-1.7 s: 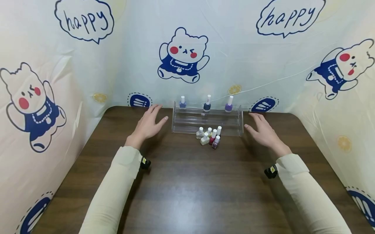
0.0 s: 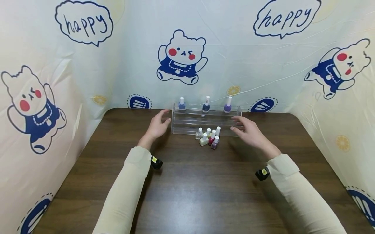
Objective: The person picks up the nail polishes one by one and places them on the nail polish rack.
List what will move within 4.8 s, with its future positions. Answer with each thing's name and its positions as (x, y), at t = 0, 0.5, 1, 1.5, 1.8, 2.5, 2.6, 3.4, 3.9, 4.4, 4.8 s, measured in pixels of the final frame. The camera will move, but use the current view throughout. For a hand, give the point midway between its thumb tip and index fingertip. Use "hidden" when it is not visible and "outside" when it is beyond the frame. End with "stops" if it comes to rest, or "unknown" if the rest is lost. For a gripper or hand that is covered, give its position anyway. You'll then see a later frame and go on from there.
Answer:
dark burgundy nail polish bottle: (217, 133) (217, 133) (217, 133) (217, 133) (218, 132) (222, 131) (223, 129) (230, 118) (231, 115) (228, 117) (227, 118)
right hand: (227, 123) (219, 125) (213, 129) (212, 130) (213, 128) (219, 122) (220, 121) (227, 111) (227, 108) (225, 110) (223, 112)

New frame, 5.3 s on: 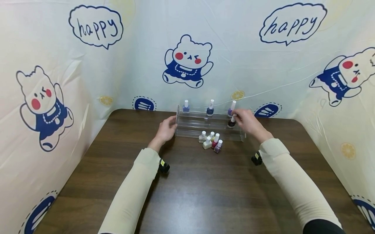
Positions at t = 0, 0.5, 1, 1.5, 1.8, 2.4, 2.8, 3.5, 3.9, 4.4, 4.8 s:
red nail polish bottle: (214, 142) (214, 142) (214, 142) (214, 142) (214, 142) (214, 142) (214, 142) (214, 142) (215, 142) (218, 139) (222, 136)
right hand: (227, 116) (227, 115) (230, 115) (235, 116) (235, 118) (227, 124) (221, 129) (210, 136) (210, 135) (215, 131) (220, 128)

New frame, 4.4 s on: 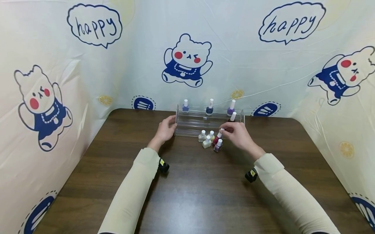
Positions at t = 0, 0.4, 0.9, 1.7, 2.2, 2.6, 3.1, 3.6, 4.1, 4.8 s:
red nail polish bottle: (217, 138) (222, 135) (228, 130) (232, 131) stops
right hand: (215, 131) (220, 127) (225, 123) (228, 123) (228, 125) (228, 125) (228, 125) (230, 123) (233, 124) (227, 130)

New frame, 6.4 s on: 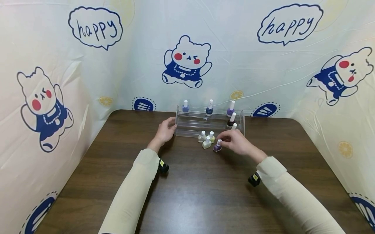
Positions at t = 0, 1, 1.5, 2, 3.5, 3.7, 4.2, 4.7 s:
mauve purple nail polish bottle: (217, 147) (222, 138) (222, 132) (219, 128) (211, 119) stops
right hand: (213, 142) (218, 131) (217, 127) (214, 122) (206, 113) (205, 113) (204, 115) (204, 115)

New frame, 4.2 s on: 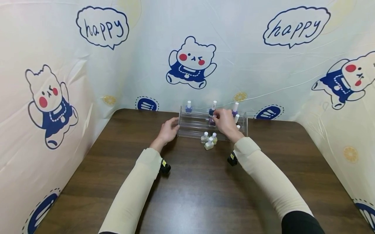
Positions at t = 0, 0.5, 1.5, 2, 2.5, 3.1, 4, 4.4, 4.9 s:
yellow nail polish bottle: (214, 139) (214, 139) (214, 139) (214, 139) (214, 139) (215, 140) (216, 138) (216, 134) (215, 130)
right hand: (207, 116) (207, 116) (210, 118) (210, 124) (209, 133) (208, 135) (211, 131) (212, 127) (209, 123)

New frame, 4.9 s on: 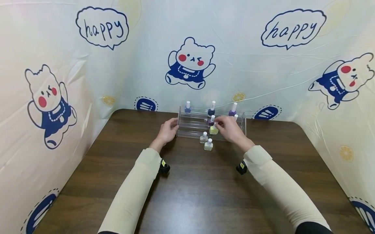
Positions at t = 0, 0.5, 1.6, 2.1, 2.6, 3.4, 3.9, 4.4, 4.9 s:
right hand: (208, 123) (208, 124) (207, 127) (206, 127) (207, 126) (203, 138) stops

